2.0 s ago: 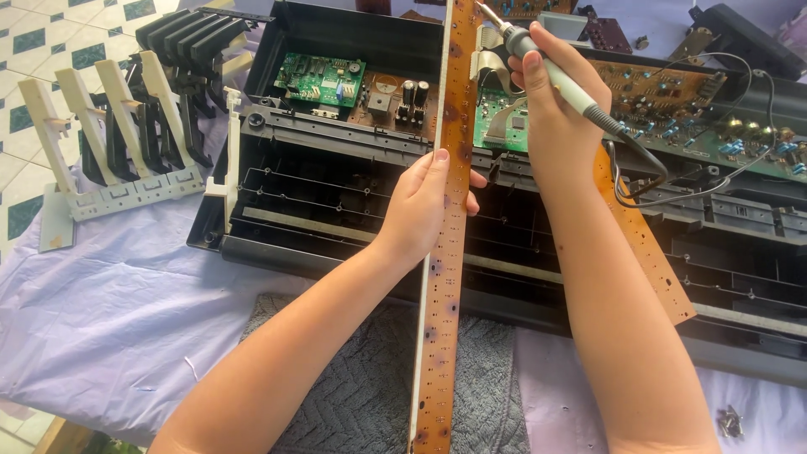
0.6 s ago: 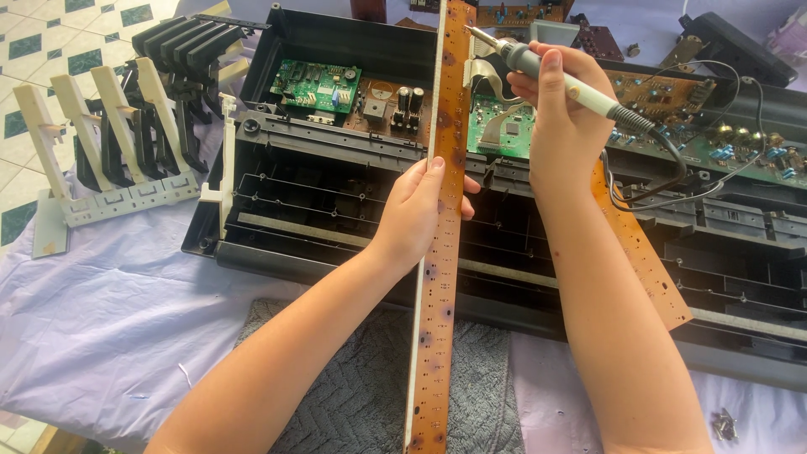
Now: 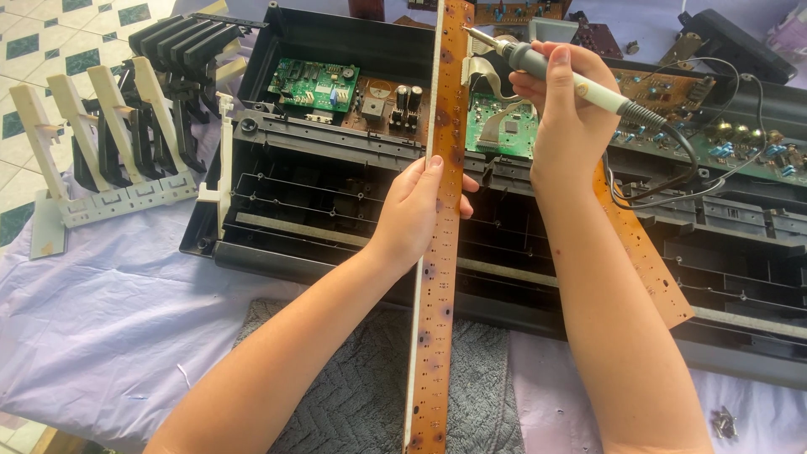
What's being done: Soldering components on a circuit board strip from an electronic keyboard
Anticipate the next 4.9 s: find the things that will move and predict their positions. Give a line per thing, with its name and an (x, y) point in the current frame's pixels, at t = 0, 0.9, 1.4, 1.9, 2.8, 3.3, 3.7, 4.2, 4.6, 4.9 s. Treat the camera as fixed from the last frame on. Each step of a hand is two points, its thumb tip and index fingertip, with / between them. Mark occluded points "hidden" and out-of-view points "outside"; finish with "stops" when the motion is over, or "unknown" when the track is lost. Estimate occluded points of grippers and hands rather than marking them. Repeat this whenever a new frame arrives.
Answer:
grey and white soldering iron: (559, 76) (570, 89) (578, 105) (570, 120) (572, 116) (574, 116) (581, 114) stops
right hand: (561, 49)/(538, 52) (603, 53)/(560, 70) (615, 64)/(566, 97) (578, 80)/(543, 108) (594, 73)/(554, 107) (596, 71)/(560, 109) (613, 71)/(574, 103) stops

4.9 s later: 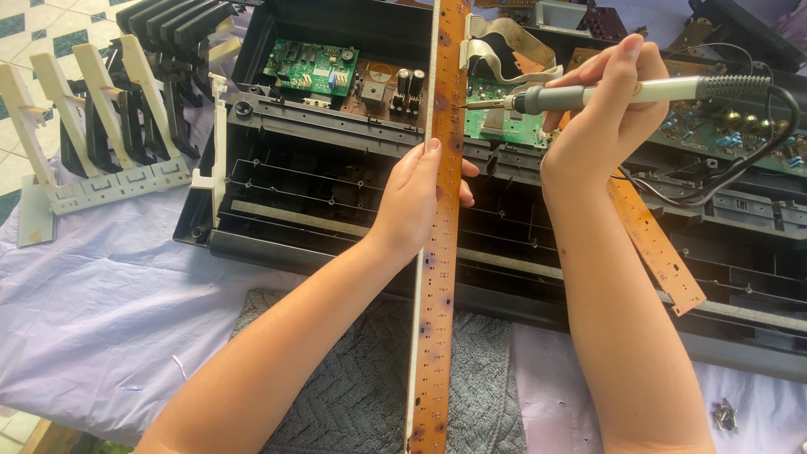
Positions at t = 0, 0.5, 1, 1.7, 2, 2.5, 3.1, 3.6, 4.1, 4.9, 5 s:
grey and white soldering iron: (595, 96) (597, 95) (599, 93) (598, 93) (597, 93) (603, 95) (597, 97) (585, 95) (582, 95) (556, 103) (554, 104)
left hand: (436, 141)/(468, 166) (435, 141)/(466, 162) (435, 142)/(467, 165) (434, 141)/(466, 165) (435, 142)/(465, 162) (435, 143)/(472, 161) (437, 144)/(464, 144) (436, 143)/(462, 150) (437, 145)/(467, 153) (438, 146)/(466, 147) (437, 145)/(465, 147)
right hand: (632, 47)/(588, 84) (635, 46)/(592, 84) (640, 43)/(593, 89) (633, 44)/(593, 87) (627, 42)/(589, 90) (633, 43)/(603, 86) (621, 43)/(607, 93) (599, 44)/(590, 85) (593, 43)/(584, 85) (551, 56)/(549, 104) (549, 58)/(550, 105)

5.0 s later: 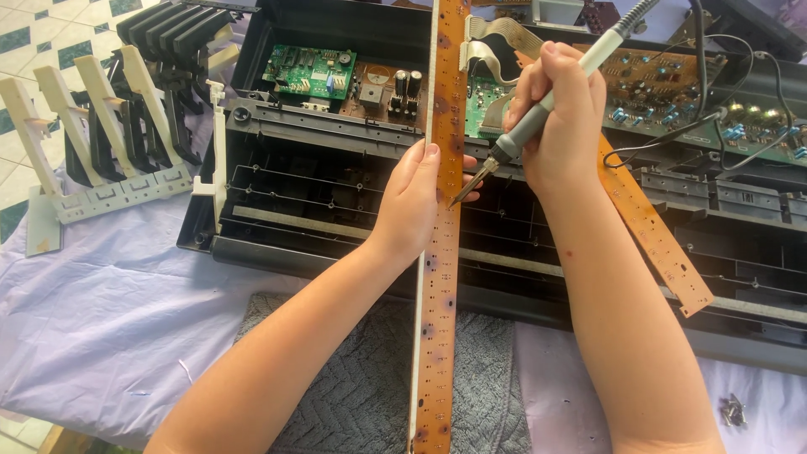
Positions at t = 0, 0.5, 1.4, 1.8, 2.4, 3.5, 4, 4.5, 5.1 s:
long green and orange circuit board strip: (445, 199) (444, 202) (427, 194) (471, 199) (478, 219) stops
grey and white soldering iron: (550, 101) (546, 107) (674, 138) (698, 94) (618, 120) (616, 114) (619, 111) (628, 116) (629, 117)
left hand: (435, 145)/(462, 146) (432, 144)/(462, 146) (422, 118)/(459, 133) (501, 181)/(489, 176) (497, 201)/(503, 166) (488, 197)/(504, 166) stops
right hand: (543, 55)/(546, 102) (537, 62)/(538, 102) (744, 87)/(675, 103) (681, 86)/(699, 74) (587, 111)/(606, 96) (590, 106)/(595, 96) (604, 101)/(598, 97) (628, 98)/(614, 107) (625, 101)/(614, 106)

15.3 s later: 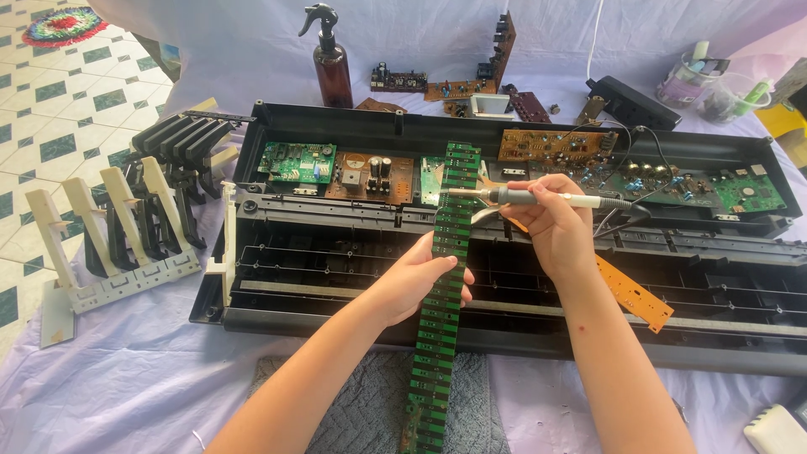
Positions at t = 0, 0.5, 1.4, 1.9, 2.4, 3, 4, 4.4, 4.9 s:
left hand: (453, 259)/(463, 238) (451, 259)/(461, 238) (394, 213)/(464, 225) (391, 211)/(461, 224) (393, 211)/(461, 223) (390, 211)/(461, 224) (395, 214)/(463, 239) stops
right hand: (538, 186)/(535, 193) (540, 186)/(536, 193) (534, 195)/(531, 206) (533, 195)/(529, 205) (539, 188)/(534, 200) (524, 195)/(517, 207) (534, 188)/(530, 199) (530, 189)/(526, 201) (537, 186)/(531, 196)

